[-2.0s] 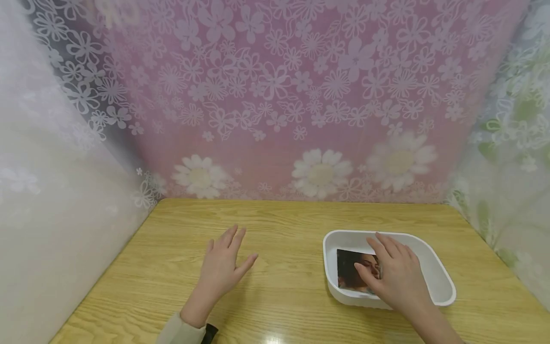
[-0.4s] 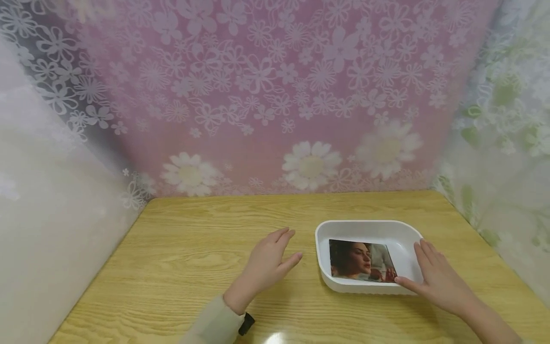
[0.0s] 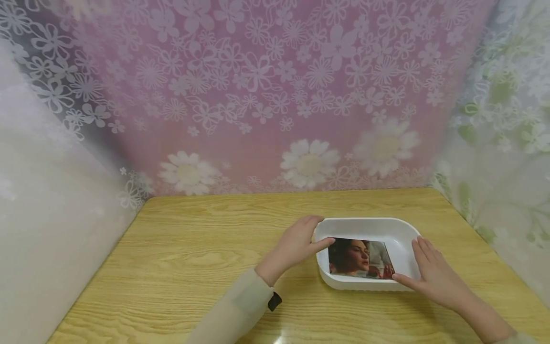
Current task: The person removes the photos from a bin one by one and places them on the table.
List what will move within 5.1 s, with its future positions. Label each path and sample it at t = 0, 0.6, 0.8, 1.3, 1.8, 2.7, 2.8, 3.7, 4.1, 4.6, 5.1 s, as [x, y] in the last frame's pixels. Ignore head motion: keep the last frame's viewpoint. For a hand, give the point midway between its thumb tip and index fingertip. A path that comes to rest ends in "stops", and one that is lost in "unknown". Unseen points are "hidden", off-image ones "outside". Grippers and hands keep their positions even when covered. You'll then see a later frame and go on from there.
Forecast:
photo of a woman's face in close-up: [359, 258] [359, 258] [359, 258] [360, 259] [356, 259] [355, 261] [355, 261] [358, 258] [359, 244] [332, 212] [289, 214]
left hand: [335, 229] [362, 243] [361, 253] [353, 261] [350, 261] [352, 258] [352, 259] [354, 246] [351, 226] [316, 211] [279, 219]

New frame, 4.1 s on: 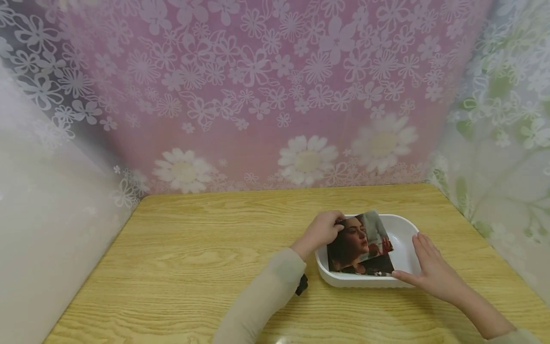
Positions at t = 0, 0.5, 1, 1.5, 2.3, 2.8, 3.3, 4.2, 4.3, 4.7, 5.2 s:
photo of a woman's face in close-up: [358, 242] [331, 210] [287, 212] [285, 223] [284, 233] stops
dark photo of an embracing couple: [365, 267] [365, 267] [365, 267] [365, 267] [365, 267] [365, 267] [365, 267] [365, 267] [365, 267] [365, 267] [360, 255]
left hand: [350, 223] [315, 209] [277, 217] [274, 228] [272, 237] [273, 239] [295, 221] [356, 227] [357, 230] [358, 240] [350, 254]

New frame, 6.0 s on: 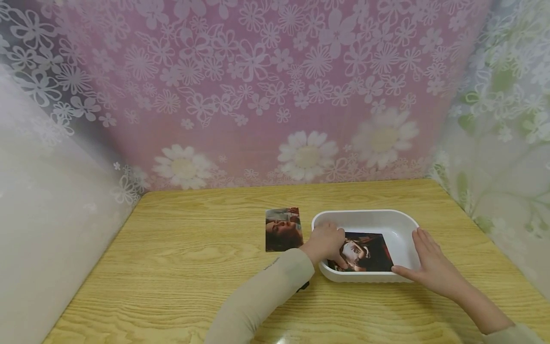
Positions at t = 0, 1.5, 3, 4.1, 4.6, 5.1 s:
dark photo of an embracing couple: [357, 254] [360, 238] [335, 215] [242, 226] stops
left hand: [348, 254] [349, 222] [324, 194] [228, 205] [236, 216] [235, 217]

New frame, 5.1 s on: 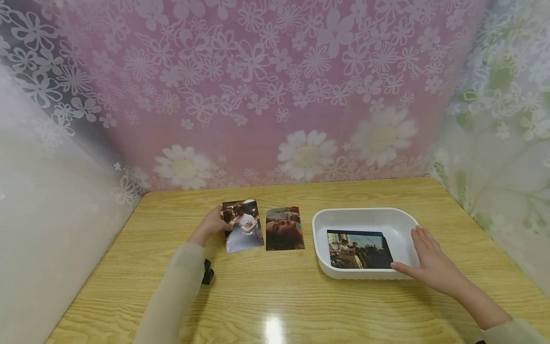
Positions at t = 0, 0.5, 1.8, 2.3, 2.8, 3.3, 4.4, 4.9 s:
left hand: [235, 217] [236, 223] [278, 212] [340, 225] [363, 242] [359, 250] [354, 248] [353, 247]

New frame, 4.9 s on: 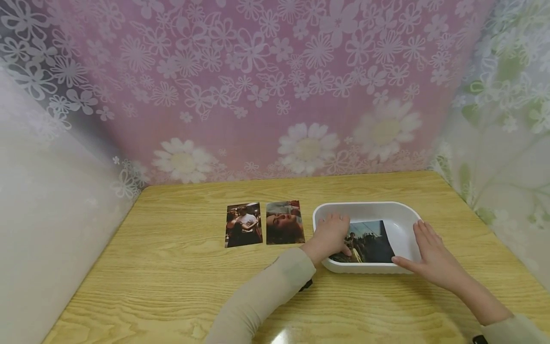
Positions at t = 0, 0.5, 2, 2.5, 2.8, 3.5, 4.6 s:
photo of an outdoor scene with blue sky: [358, 243] [360, 243] [294, 198] [218, 205] [201, 211] [199, 227] [199, 227]
left hand: [354, 242] [356, 230] [278, 197] [207, 208] [192, 217] [188, 234] [193, 239]

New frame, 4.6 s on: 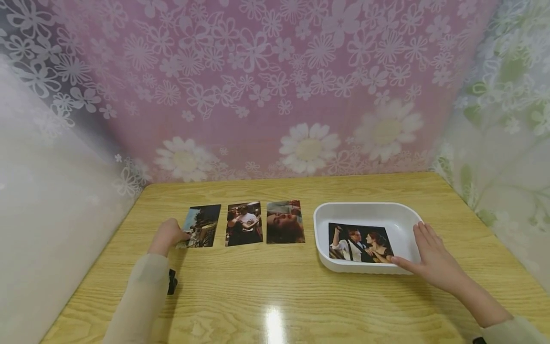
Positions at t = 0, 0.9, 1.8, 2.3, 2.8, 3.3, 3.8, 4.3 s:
left hand: [193, 237] [221, 220] [285, 218] [316, 216] [347, 220] [357, 227] [354, 237] [349, 246]

